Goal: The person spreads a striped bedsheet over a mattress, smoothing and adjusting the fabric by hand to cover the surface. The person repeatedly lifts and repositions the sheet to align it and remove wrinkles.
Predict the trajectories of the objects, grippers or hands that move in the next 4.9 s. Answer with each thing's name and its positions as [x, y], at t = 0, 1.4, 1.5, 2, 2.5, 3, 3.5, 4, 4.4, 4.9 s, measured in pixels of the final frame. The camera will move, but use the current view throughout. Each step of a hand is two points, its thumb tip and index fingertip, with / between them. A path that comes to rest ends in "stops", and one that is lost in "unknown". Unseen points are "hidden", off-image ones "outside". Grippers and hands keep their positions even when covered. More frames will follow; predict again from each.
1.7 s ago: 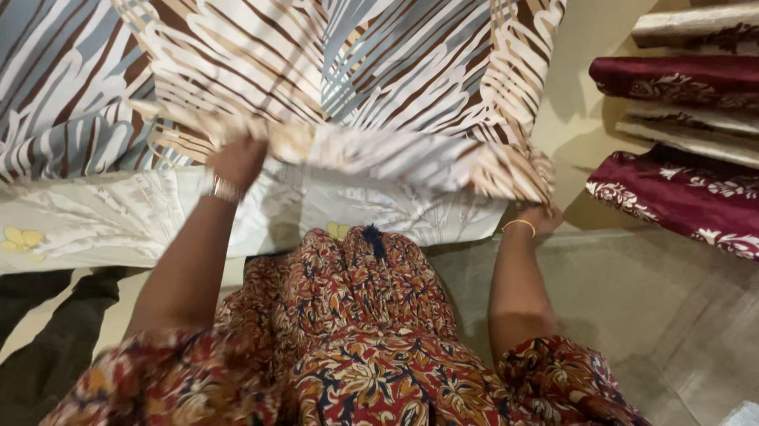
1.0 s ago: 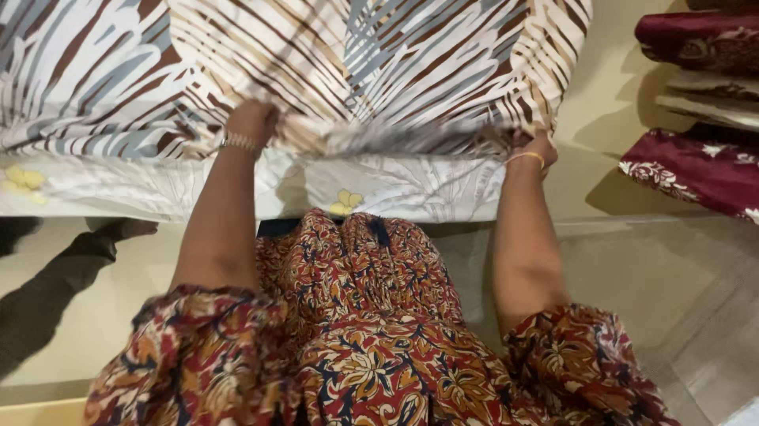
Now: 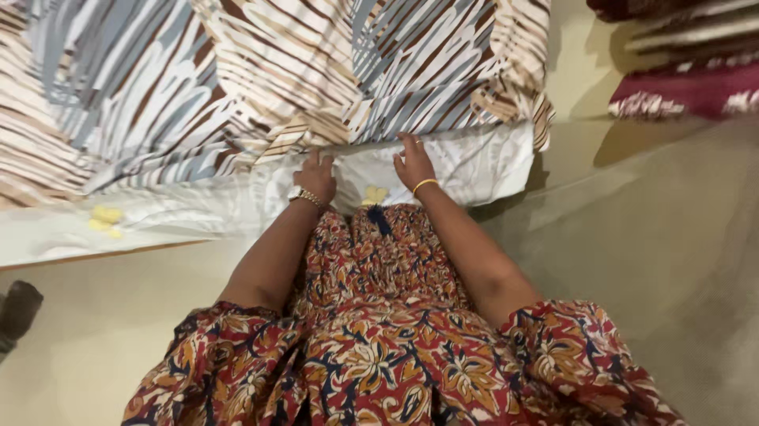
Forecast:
striped bedsheet: [273, 71] [273, 71] [273, 71] [273, 71] [273, 71] [273, 71] outside outside outside outside
left hand: [330, 178]/[331, 157] [335, 192]/[328, 169] [338, 192]/[330, 171] [346, 191]/[310, 138] [251, 133]/[181, 120] [248, 147]/[235, 144] [253, 141]/[231, 98] [220, 116]/[210, 101] [251, 121]/[252, 135] [212, 100]/[221, 113]
right hand: [396, 156]/[399, 134] [407, 172]/[421, 135] [413, 172]/[425, 135] [408, 166]/[429, 119] [352, 132]/[358, 145] [358, 125]/[355, 112] [355, 86]/[349, 62] [360, 81]/[356, 71] [361, 94]/[365, 88] [373, 74]/[375, 74]

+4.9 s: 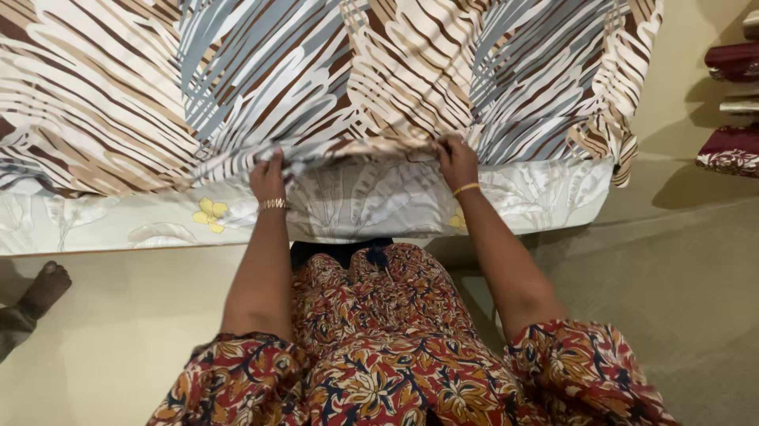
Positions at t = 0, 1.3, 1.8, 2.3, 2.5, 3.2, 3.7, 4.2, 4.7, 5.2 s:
striped bedsheet: [320, 77] [306, 85] [306, 85] [306, 85] [306, 85] [306, 85] [306, 85] [310, 47] [335, 54] [339, 61]
left hand: [277, 148]/[282, 158] [304, 197]/[296, 171] [298, 197]/[288, 174] [298, 199]/[286, 177] [296, 199]/[286, 177] [277, 199]/[266, 181] [272, 207]/[260, 192] [283, 207]/[267, 193] [286, 202]/[280, 191] [282, 204]/[268, 183]
right hand: [437, 143]/[439, 142] [408, 174]/[409, 152] [409, 176]/[410, 150] [405, 175]/[414, 148] [401, 174]/[411, 147] [401, 175]/[410, 147] [397, 164]/[403, 134] [388, 154]/[389, 131] [388, 153]/[388, 134] [388, 155]/[385, 126]

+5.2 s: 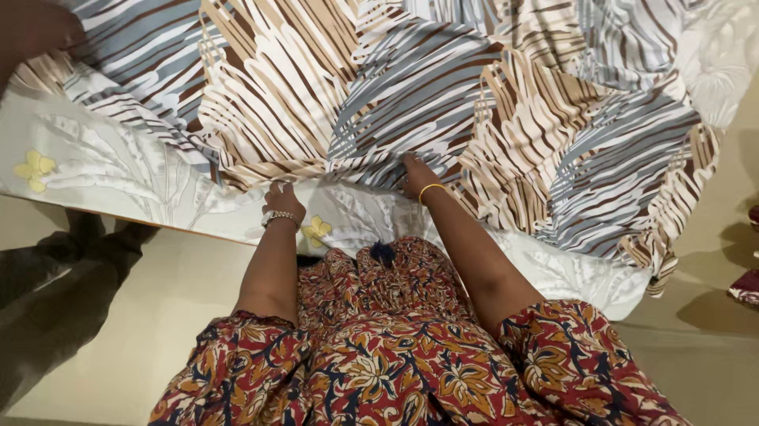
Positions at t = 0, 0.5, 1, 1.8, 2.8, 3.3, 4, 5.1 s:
striped bedsheet: [391, 92] [387, 92] [393, 88] [386, 76] [465, 96] stops
left hand: [297, 205]/[289, 184] [272, 187]/[232, 193] [232, 181]/[243, 184] [255, 130]/[255, 139] [339, 194]/[343, 171] [381, 204]/[382, 181] [374, 217]/[369, 192] [349, 210]/[349, 185]
right hand: [401, 181]/[403, 155] [401, 176]/[397, 150] [389, 170]/[381, 157] [390, 155]/[388, 151] [386, 192]/[384, 170] [402, 209]/[412, 183] [411, 213]/[415, 189] [411, 208]/[421, 187]

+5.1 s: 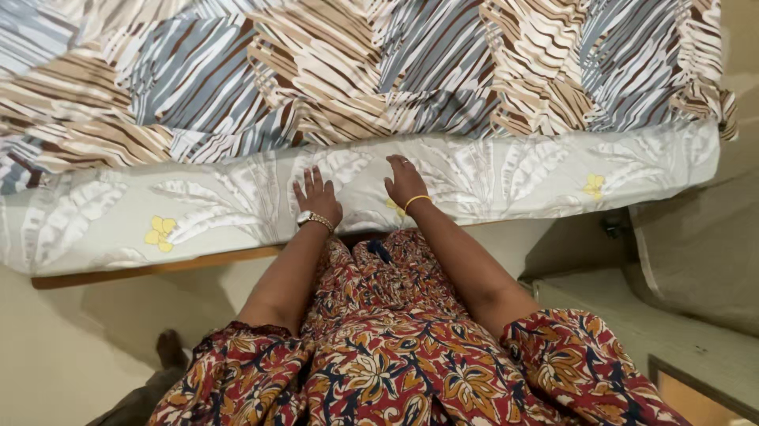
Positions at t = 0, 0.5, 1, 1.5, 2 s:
left hand: [334, 204]/[327, 183] [322, 198]/[317, 182] [326, 192]/[312, 175] [310, 181]/[299, 162] [310, 163]/[300, 143]
right hand: [387, 180]/[389, 158] [383, 176]/[389, 154] [368, 160]/[376, 141] [364, 157]/[371, 144] [354, 147]/[354, 145]

